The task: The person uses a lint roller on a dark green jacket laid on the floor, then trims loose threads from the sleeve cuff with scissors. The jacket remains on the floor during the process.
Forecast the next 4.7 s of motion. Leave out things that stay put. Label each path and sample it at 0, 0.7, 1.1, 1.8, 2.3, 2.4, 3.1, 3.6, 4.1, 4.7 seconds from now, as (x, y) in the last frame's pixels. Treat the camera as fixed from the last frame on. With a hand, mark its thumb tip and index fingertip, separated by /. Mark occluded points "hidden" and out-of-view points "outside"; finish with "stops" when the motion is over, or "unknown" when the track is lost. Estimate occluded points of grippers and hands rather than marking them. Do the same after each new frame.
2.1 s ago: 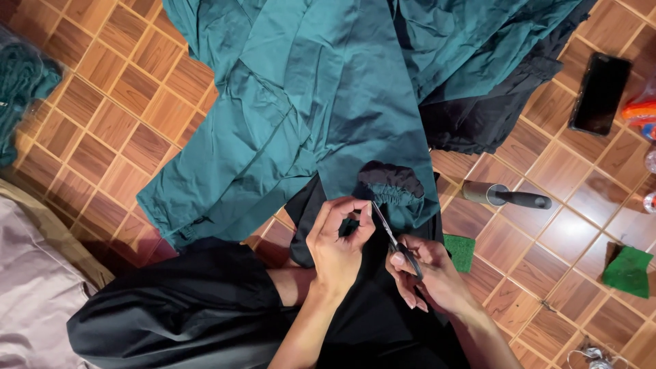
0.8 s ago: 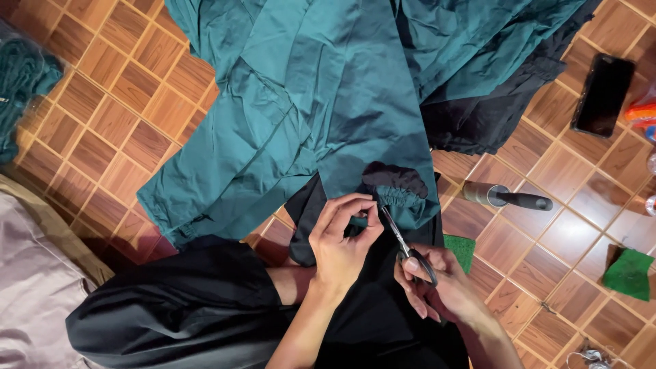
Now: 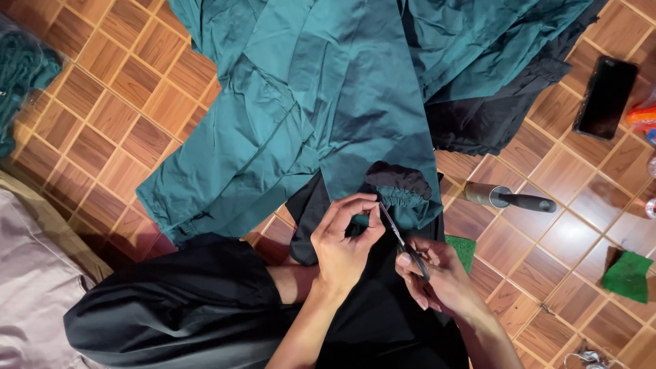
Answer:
black-handled scissors: (404, 246) (428, 258) (584, 318) (477, 240) (411, 204) (428, 198) (426, 234) (423, 237) (425, 229) (424, 255)
dark green jacket: (323, 108) (323, 107) (323, 107) (323, 107) (305, 104) (304, 107) (309, 113) (308, 115) (308, 116) (302, 122)
left hand: (376, 208)/(375, 204) (379, 215)/(377, 208) (461, 283)/(467, 280) (453, 296)/(462, 290) (379, 215)/(374, 208) (381, 214)/(377, 209) (385, 219)/(385, 215) (394, 219)/(390, 213) (390, 215)/(388, 210) (380, 214)/(380, 216)
right hand: (397, 254)/(413, 275) (422, 268)/(428, 287) (557, 320)/(553, 317) (438, 235)/(465, 232) (405, 195)/(425, 200) (402, 196)/(425, 195) (394, 213)/(418, 223) (396, 211)/(419, 228) (395, 210)/(418, 220) (413, 274)/(438, 272)

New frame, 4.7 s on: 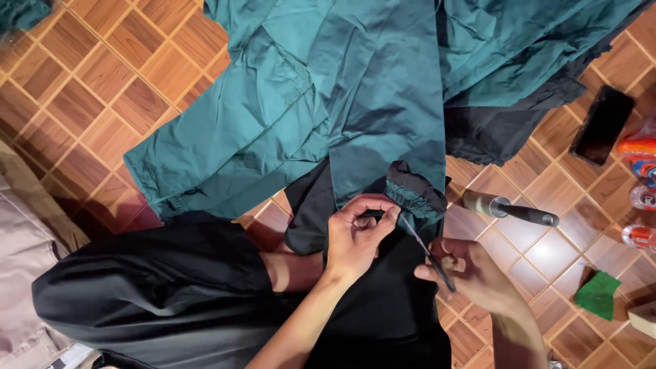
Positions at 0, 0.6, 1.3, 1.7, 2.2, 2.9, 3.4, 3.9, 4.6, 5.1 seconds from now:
black-handled scissors: (429, 255) (428, 242) (460, 260) (597, 310) (519, 244) (458, 192) (468, 220) (469, 210) (452, 241) (451, 235)
dark green jacket: (330, 105) (325, 105) (329, 97) (329, 97) (329, 97) (340, 89) (343, 96) stops
left hand: (395, 209)/(394, 211) (394, 211)/(390, 214) (394, 222)/(392, 222) (472, 326)/(486, 326) (485, 308)/(475, 316) (406, 213)/(391, 209) (404, 224)/(391, 214) (405, 220)/(394, 223) (406, 227)/(403, 223) (405, 225)/(400, 221)
right hand: (416, 273)/(442, 273) (418, 260)/(455, 255) (451, 284)/(483, 277) (571, 309)/(584, 300) (488, 240)/(518, 256) (425, 198)/(456, 204) (430, 210)/(449, 220) (427, 212)/(445, 221) (423, 223)/(450, 238) (421, 220)/(445, 234)

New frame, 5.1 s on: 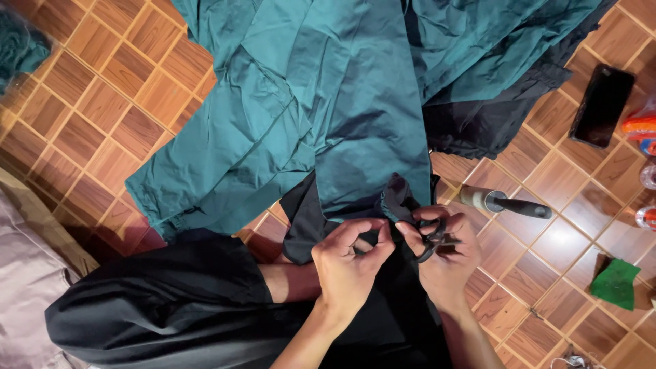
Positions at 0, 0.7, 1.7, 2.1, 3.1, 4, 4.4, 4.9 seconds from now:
black-handled scissors: (434, 238) (453, 218) (446, 217) (453, 241) (409, 268) (478, 307) (455, 292) (412, 269)
left hand: (386, 231)/(380, 228) (387, 224)/(384, 219) (382, 216)/(381, 216) (383, 217)/(379, 216) (378, 226)/(379, 224) (498, 313)/(498, 315) (411, 254)/(406, 244) (380, 210)/(383, 208)
right hand: (403, 225)/(427, 237) (412, 215)/(426, 220) (400, 209)/(421, 208) (416, 231)/(439, 226) (390, 272)/(415, 287) (463, 332)/(475, 324) (433, 310)/(459, 306) (394, 277)/(419, 292)

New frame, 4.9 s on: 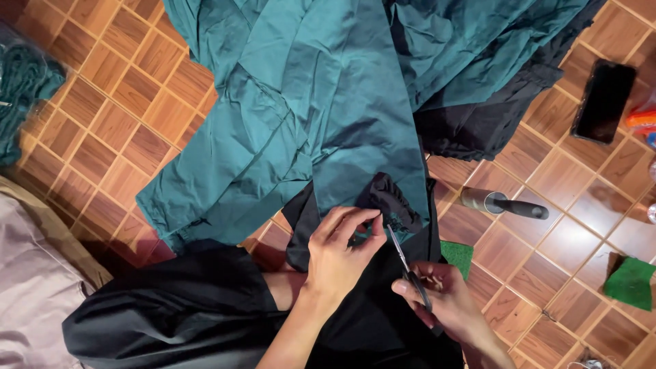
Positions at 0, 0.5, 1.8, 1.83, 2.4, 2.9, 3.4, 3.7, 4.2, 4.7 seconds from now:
black-handled scissors: (410, 274) (407, 267) (403, 265) (403, 265) (400, 258) (401, 255) (403, 257) (446, 247) (437, 227) (446, 229)
left hand: (373, 217)/(375, 215) (371, 219)/(374, 220) (366, 217)/(371, 220) (366, 217)/(371, 220) (368, 217)/(368, 204) (371, 215)/(375, 196) (368, 221)/(367, 224) (359, 214)/(371, 218) (373, 211)/(378, 219) (376, 218)/(379, 220)
right hand: (393, 282)/(418, 297) (389, 273)/(413, 294) (387, 271)/(405, 294) (388, 271)/(405, 294) (389, 265)/(401, 293) (390, 262)/(400, 288) (395, 267)/(409, 290) (411, 246)/(434, 243) (406, 228)/(433, 234) (410, 230)/(426, 225)

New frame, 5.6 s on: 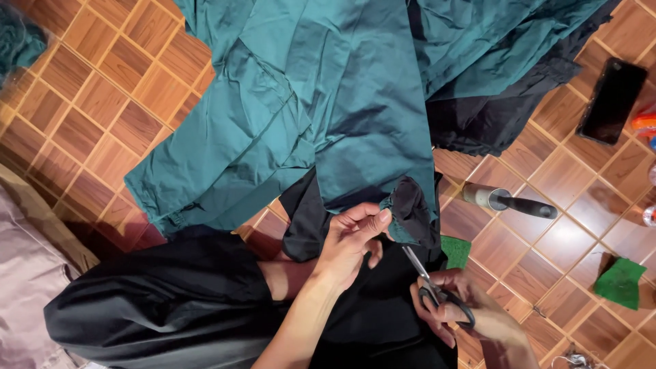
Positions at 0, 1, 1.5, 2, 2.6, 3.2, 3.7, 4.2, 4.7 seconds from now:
black-handled scissors: (432, 289) (423, 282) (424, 275) (422, 273) (418, 275) (428, 282) (445, 264) (446, 262) (444, 259)
left hand: (386, 214)/(387, 220) (390, 219)/(393, 221) (390, 219)/(393, 218) (389, 218)/(392, 219) (390, 216)/(392, 219) (389, 214)/(388, 214) (398, 222)/(394, 237) stops
right hand: (432, 310)/(437, 319) (424, 295)/(427, 312) (444, 287)/(417, 300) (436, 288)/(423, 305) (419, 295)/(424, 302) (418, 301)/(430, 307) (428, 273)/(468, 281) (430, 270)/(469, 284) (431, 263)/(466, 279)

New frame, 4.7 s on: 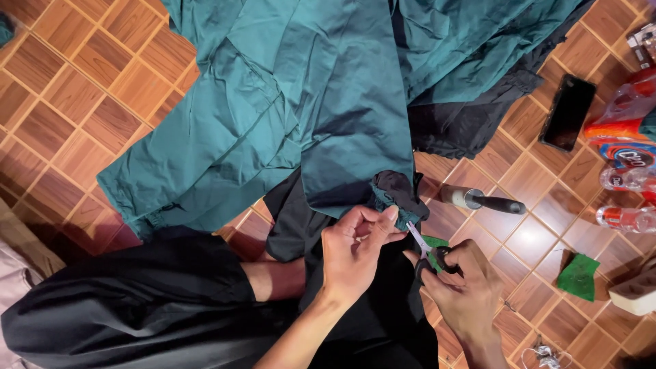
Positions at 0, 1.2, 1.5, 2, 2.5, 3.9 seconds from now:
black-handled scissors: (427, 251) (423, 252) (420, 251) (423, 251) (429, 250) (397, 260)
dark green jacket: (301, 108) (299, 110) (298, 110) (299, 110) (299, 110) (326, 99)
left hand: (391, 215)/(387, 229) (389, 210)/(386, 225) (391, 208)/(387, 222) (401, 222)/(391, 218) (397, 218)/(390, 216) (376, 217)/(381, 212)
right hand: (415, 256)/(448, 270) (410, 261)/(437, 274) (399, 262)/(435, 274) (403, 263)/(438, 268) (407, 264)/(443, 267) (386, 273)/(398, 283)

